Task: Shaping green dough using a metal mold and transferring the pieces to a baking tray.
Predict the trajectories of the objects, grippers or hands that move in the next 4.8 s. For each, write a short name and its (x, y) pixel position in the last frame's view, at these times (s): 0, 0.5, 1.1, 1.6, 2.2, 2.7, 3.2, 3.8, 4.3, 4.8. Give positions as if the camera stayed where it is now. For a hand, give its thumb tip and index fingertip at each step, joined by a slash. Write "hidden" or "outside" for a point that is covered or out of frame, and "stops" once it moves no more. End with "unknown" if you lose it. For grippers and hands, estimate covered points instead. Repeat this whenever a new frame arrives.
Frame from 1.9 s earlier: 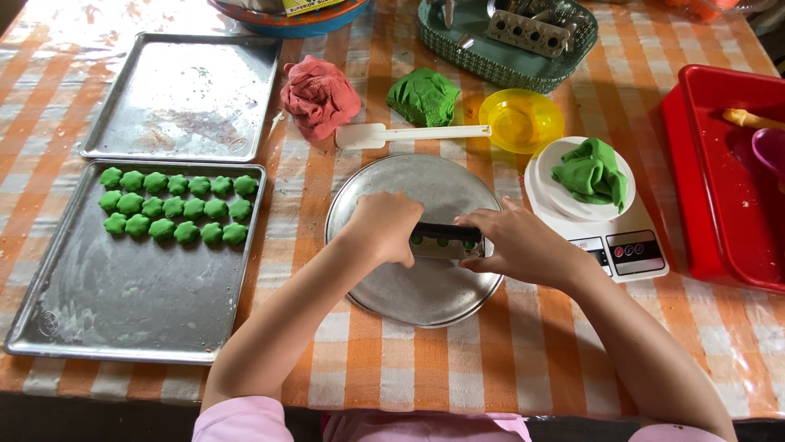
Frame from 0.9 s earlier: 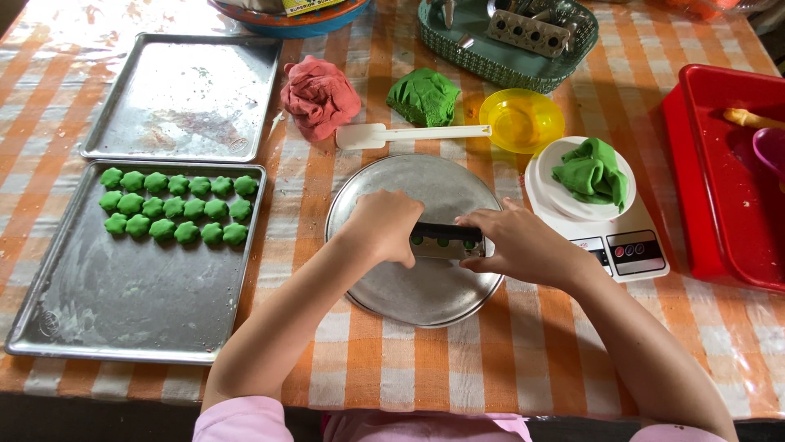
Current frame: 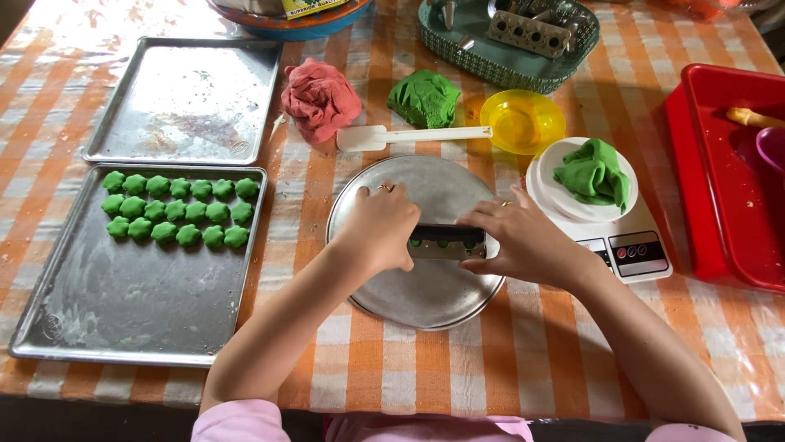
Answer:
left hand: (405, 265)/(404, 226) (405, 260)/(401, 227) (407, 255)/(402, 226) (405, 254)/(400, 234) (406, 258)/(401, 239) (410, 260)/(402, 240) stops
right hand: (461, 271)/(460, 223) (469, 255)/(470, 189) (436, 292)/(428, 241) (438, 293)/(431, 240) (439, 294)/(430, 241) (435, 296)/(429, 243) (436, 296)/(433, 247) (437, 300)/(436, 253) stops

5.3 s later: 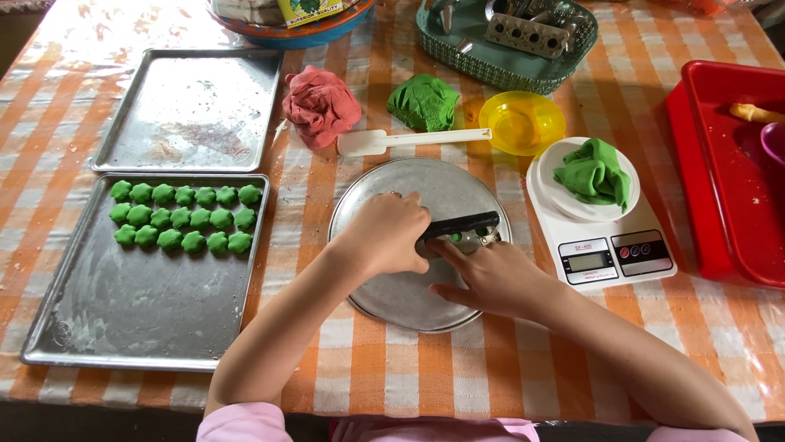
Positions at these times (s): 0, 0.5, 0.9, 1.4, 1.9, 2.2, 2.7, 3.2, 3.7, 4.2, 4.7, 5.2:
metal flower mold with black handle: (450, 230) (442, 223) (445, 218) (446, 217) (449, 220) (453, 222) (443, 203) (442, 206) (447, 209) (451, 191) (478, 213) (483, 212)
left hand: (419, 265)/(407, 236) (410, 252)/(400, 225) (415, 246)/(403, 219) (416, 246)/(406, 220) (420, 245)/(409, 222) (423, 249)/(412, 224) (416, 237)/(401, 207) (420, 242)/(399, 214) (422, 246)/(402, 216) (425, 227)/(409, 192) (436, 239)/(436, 210) (427, 229)/(441, 205)
right hand: (440, 286)/(432, 242) (447, 272)/(456, 233) (452, 269)/(460, 228) (453, 264)/(462, 226) (452, 270)/(463, 230) (459, 268)/(463, 230) (448, 245)/(469, 212) (452, 247)/(482, 204) (457, 246)/(480, 206) (460, 241)/(472, 201) (457, 262)/(449, 243) (442, 261)/(451, 242)

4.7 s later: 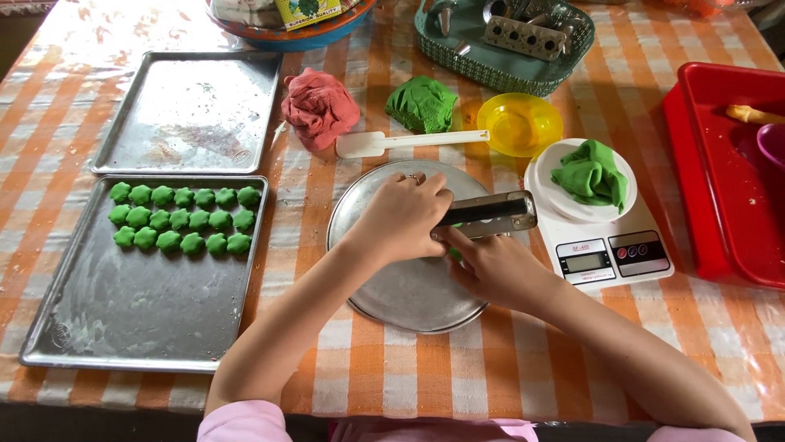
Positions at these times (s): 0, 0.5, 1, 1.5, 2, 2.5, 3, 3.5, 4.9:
metal flower mold with black handle: (476, 215) (481, 214) (484, 216) (485, 214) (480, 205) (406, 157) (370, 113) (345, 76) (402, 114)
left hand: (434, 241)/(434, 212) (425, 231)/(438, 207) (424, 224)/(441, 213) (427, 224)/(442, 214) (418, 215)/(438, 198) (407, 207)/(375, 161) (384, 158)/(357, 144) (391, 139)/(373, 98) (416, 142)/(402, 137)
right hand: (455, 264)/(447, 245) (440, 264)/(449, 244) (436, 264)/(449, 249) (431, 258)/(452, 250) (430, 257)/(443, 241) (469, 220)/(469, 208) (560, 152)/(553, 137) (509, 156)/(507, 127) (456, 210)/(449, 191)

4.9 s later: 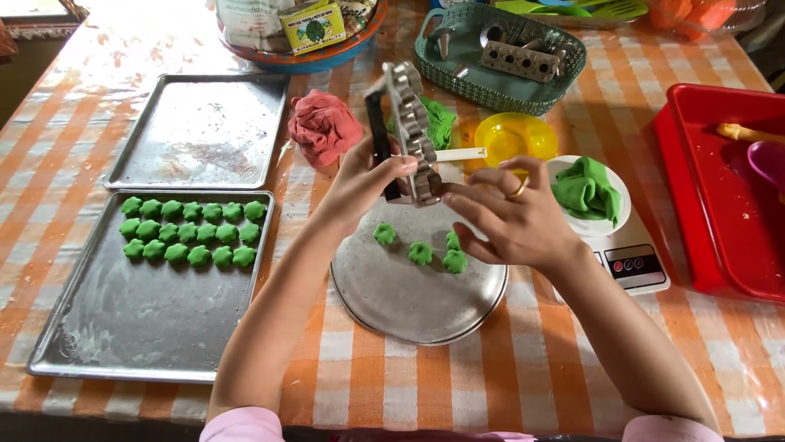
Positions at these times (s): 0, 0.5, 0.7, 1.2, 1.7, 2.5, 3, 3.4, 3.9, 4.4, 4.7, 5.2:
metal flower mold with black handle: (404, 133) (403, 127) (405, 123) (466, 209) (402, 129) (392, 116) (412, 124) (407, 126) (426, 136) (421, 139) (433, 161) (428, 144)
left hand: (416, 159)/(404, 154) (425, 171)/(403, 156) (440, 178)/(403, 151) (446, 191)/(438, 191) (412, 159)/(398, 149) (410, 160)/(378, 136) (419, 171)/(392, 144) (423, 168)/(402, 146) (443, 191)/(426, 159) (428, 179)/(415, 162) (427, 175)/(421, 185) (439, 187)/(422, 162)
right hand: (455, 222)/(448, 204) (453, 226)/(456, 179) (464, 208)/(479, 142) (514, 164)/(486, 147) (448, 252)/(444, 200) (520, 173)/(514, 122) (512, 187)/(508, 145) (509, 184)/(498, 117) (486, 221)/(462, 159) (480, 234)/(457, 164) (474, 229)/(448, 200) (476, 214)/(453, 173)

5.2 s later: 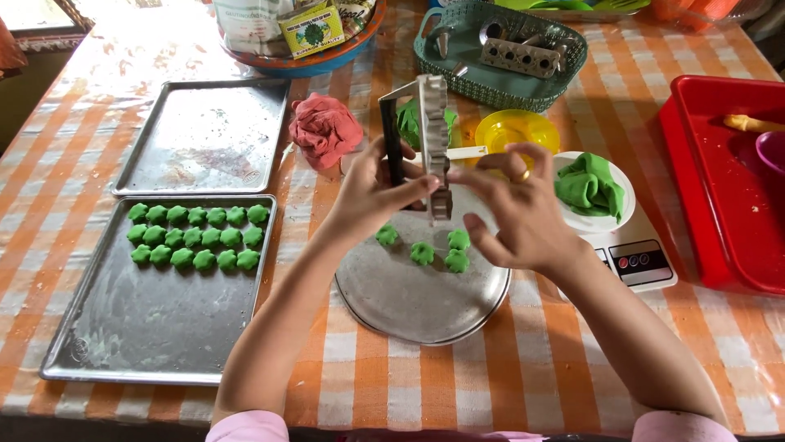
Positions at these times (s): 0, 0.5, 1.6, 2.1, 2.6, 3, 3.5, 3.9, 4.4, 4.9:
metal flower mold with black handle: (423, 145) (446, 160) (409, 135) (418, 144) (433, 162) (435, 150) (437, 180) (435, 181) (441, 155) (437, 163)
left hand: (435, 187)/(418, 163) (435, 182)/(416, 163) (422, 190)/(403, 158) (428, 195)/(411, 162) (432, 210)/(417, 175) (449, 200)/(423, 169) (428, 203)/(435, 198) (427, 202)/(429, 198) (447, 196)/(413, 171) (443, 214)/(419, 176)
right hand: (472, 213)/(448, 173) (517, 180)/(484, 130) (513, 182)/(509, 144) (524, 169)/(520, 102) (498, 192)/(467, 151) (493, 208)/(498, 132) (468, 218)/(463, 171) (465, 219)/(459, 172) (528, 149)/(502, 130) (472, 220)/(487, 169)

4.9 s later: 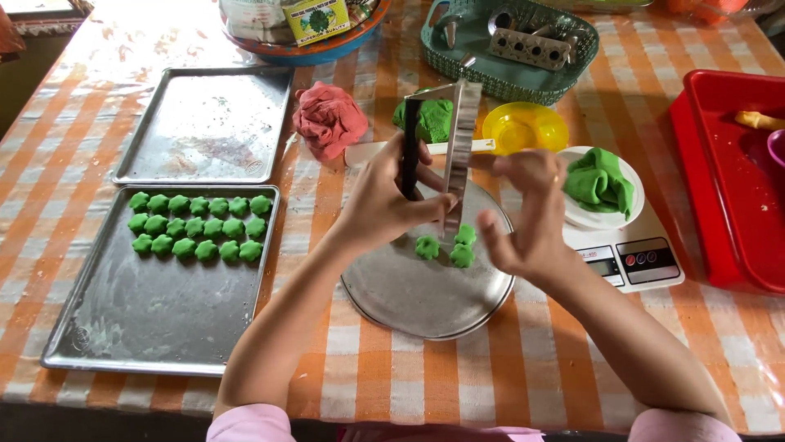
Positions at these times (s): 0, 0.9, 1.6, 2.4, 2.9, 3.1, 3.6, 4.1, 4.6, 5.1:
metal flower mold with black handle: (449, 153) (449, 159) (410, 118) (424, 152) (452, 190) (450, 195) (457, 196) (444, 192) (436, 189) (455, 154)
left hand: (454, 207)/(430, 167) (456, 212)/(440, 176) (411, 173)/(366, 127) (430, 196)/(405, 162) (435, 224)/(449, 198) (432, 226)/(453, 203) (443, 233)/(454, 202) (423, 221)/(446, 203) (417, 203)/(446, 202) (456, 206)/(424, 155)
right hand: (485, 213)/(502, 161) (477, 218)/(478, 165) (508, 177)/(505, 136) (539, 166)/(532, 98) (539, 188)/(529, 130) (533, 193)/(527, 132) (542, 187)/(523, 148) (532, 190)/(512, 148) (505, 173)/(492, 151) (555, 156)/(538, 104)

